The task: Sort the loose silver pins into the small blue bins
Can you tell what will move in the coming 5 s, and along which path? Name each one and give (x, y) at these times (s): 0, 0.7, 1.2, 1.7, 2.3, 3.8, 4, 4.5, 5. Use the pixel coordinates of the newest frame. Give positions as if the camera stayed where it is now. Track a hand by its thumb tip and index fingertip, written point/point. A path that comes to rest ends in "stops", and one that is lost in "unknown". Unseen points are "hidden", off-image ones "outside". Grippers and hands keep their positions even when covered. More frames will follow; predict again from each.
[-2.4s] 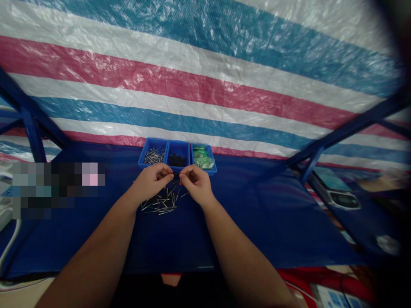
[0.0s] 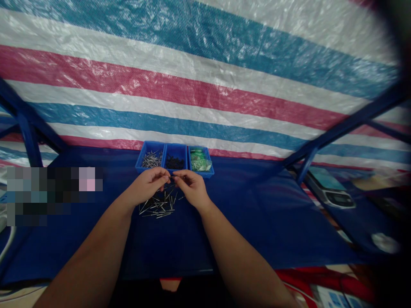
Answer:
left hand: (170, 177)/(170, 179) (154, 185)/(156, 184) (153, 186)/(155, 185) (154, 185)/(155, 186) (157, 183)/(161, 183) (150, 183)/(154, 181) (148, 183)/(151, 181) (150, 183)/(150, 182) (154, 186)/(154, 187)
right hand: (175, 178)/(173, 174) (176, 179)/(173, 174) (169, 189)/(164, 187) (173, 184)/(171, 184) (177, 174)/(174, 163) (178, 176)/(177, 176) (177, 178)/(175, 178) (176, 180)/(174, 181) (174, 181)/(173, 181)

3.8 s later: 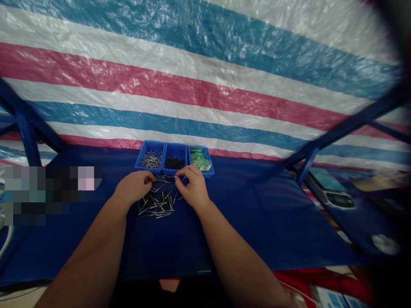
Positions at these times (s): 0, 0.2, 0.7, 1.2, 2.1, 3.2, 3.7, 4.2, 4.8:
silver pin: (180, 198) hidden hidden hidden hidden (181, 199) (173, 183) (154, 160) hidden
left hand: (150, 183)/(154, 181) (148, 183)/(150, 181) (149, 184)/(149, 182) (153, 186)/(153, 187) (165, 182)/(165, 181) (166, 187)/(168, 188) (172, 181)/(170, 186) (155, 164)/(152, 157) (170, 180)/(170, 183)
right hand: (178, 176)/(176, 176) (176, 178)/(175, 178) (175, 180)/(173, 181) (174, 181)/(172, 182) (175, 183)/(174, 184) (188, 197)/(184, 198) (178, 186)/(175, 184) (179, 186)/(177, 184) (177, 182)/(175, 180)

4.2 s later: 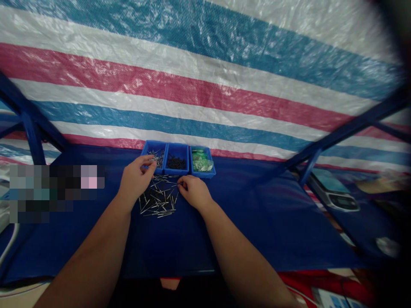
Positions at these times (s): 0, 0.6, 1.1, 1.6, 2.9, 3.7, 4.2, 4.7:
silver pin: (175, 184) (174, 180) (156, 163) hidden hidden hidden hidden hidden
silver pin: hidden hidden hidden hidden (173, 183) (153, 163) hidden hidden
left hand: (156, 164)/(154, 157) (171, 180)/(171, 182) (155, 164)/(151, 169) (160, 169)/(157, 173) (170, 185)/(171, 183) (151, 164)/(148, 164) (160, 183)/(164, 178) (162, 184)/(164, 182)
right hand: (180, 185)/(178, 184) (179, 182)/(176, 179) (183, 185)/(180, 180) (185, 185)/(183, 186) (181, 185)/(180, 185) (175, 187)/(173, 175) (177, 185)/(174, 178) (177, 185)/(174, 183)

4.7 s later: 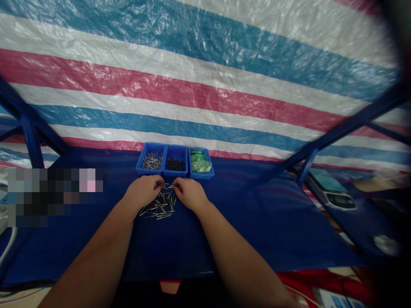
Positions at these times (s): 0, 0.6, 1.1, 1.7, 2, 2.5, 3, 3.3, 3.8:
silver pin: hidden (172, 184) (172, 183) (158, 161) hidden hidden hidden hidden hidden
silver pin: hidden hidden hidden hidden (174, 180) (170, 167) (157, 162) hidden hidden
silver pin: hidden hidden hidden hidden hidden hidden hidden (171, 183) (160, 160)
left hand: (161, 186)/(163, 184) (169, 186)/(170, 185) (170, 182)/(170, 183) (157, 165)/(156, 163) (171, 183)/(173, 182) (164, 170)/(164, 170) (157, 166)/(153, 173) (170, 180)/(168, 181) (153, 162)/(153, 164)
right hand: (176, 186)/(174, 185) (176, 186)/(175, 186) (177, 186)/(176, 186) (180, 185)/(175, 184) (181, 182)/(176, 182) (182, 181)/(180, 173) (177, 189)/(175, 188) (178, 185)/(176, 186) (175, 185)/(173, 183)

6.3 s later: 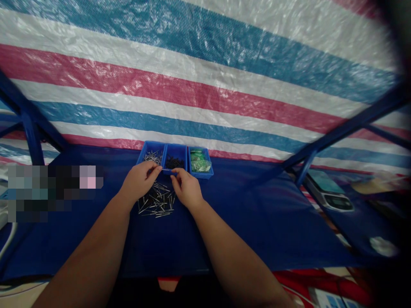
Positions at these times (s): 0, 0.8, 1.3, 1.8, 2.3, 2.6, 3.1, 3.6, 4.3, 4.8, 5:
silver pin: hidden hidden (169, 178) (173, 179) (154, 161) hidden hidden hidden hidden hidden hidden
silver pin: hidden hidden hidden hidden hidden hidden hidden hidden (174, 189) (174, 183) (173, 170)
left hand: (161, 168)/(159, 174) (161, 172)/(161, 171) (167, 181)/(168, 179) (166, 177)/(167, 178) (153, 163)/(148, 160) (166, 175)/(166, 173) (164, 169)/(162, 169) (158, 166)/(153, 173) (169, 181)/(169, 181) (173, 185)/(169, 187) (167, 174)/(164, 176)
right hand: (173, 176)/(171, 172) (171, 186)/(167, 186) (173, 185)/(171, 185) (173, 182)/(173, 178) (177, 180)/(173, 175) (179, 177)/(175, 174) (180, 177)/(180, 172) (180, 200)/(173, 191) (179, 190)/(178, 191) (178, 184)/(177, 185) (180, 182)/(178, 175)

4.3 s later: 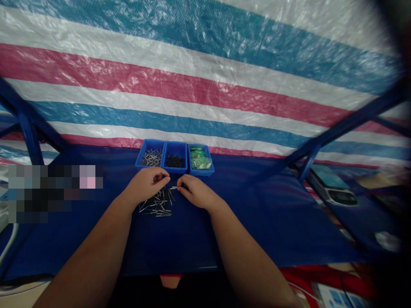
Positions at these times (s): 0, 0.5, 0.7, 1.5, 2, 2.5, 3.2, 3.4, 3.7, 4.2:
silver pin: (174, 187) (174, 181) (173, 168) hidden hidden hidden hidden hidden hidden hidden
silver pin: hidden hidden (175, 179) (176, 180) (152, 158) hidden hidden hidden hidden hidden
left hand: (169, 179)/(169, 179) (173, 183)/(170, 185) (166, 173)/(164, 174) (173, 183)/(173, 183) (153, 162)/(148, 160) (156, 166)/(153, 167) (160, 175)/(161, 175) (162, 183)/(163, 183) (164, 190)/(166, 189) (167, 189)/(167, 187)
right hand: (179, 188)/(179, 190) (178, 182)/(177, 184) (180, 180)/(178, 173) (179, 180)/(180, 180) (178, 196)/(173, 191) (177, 193)/(175, 193) (179, 172)/(182, 161) (174, 188)/(170, 182) (171, 193)/(170, 189) (177, 183)/(174, 183)

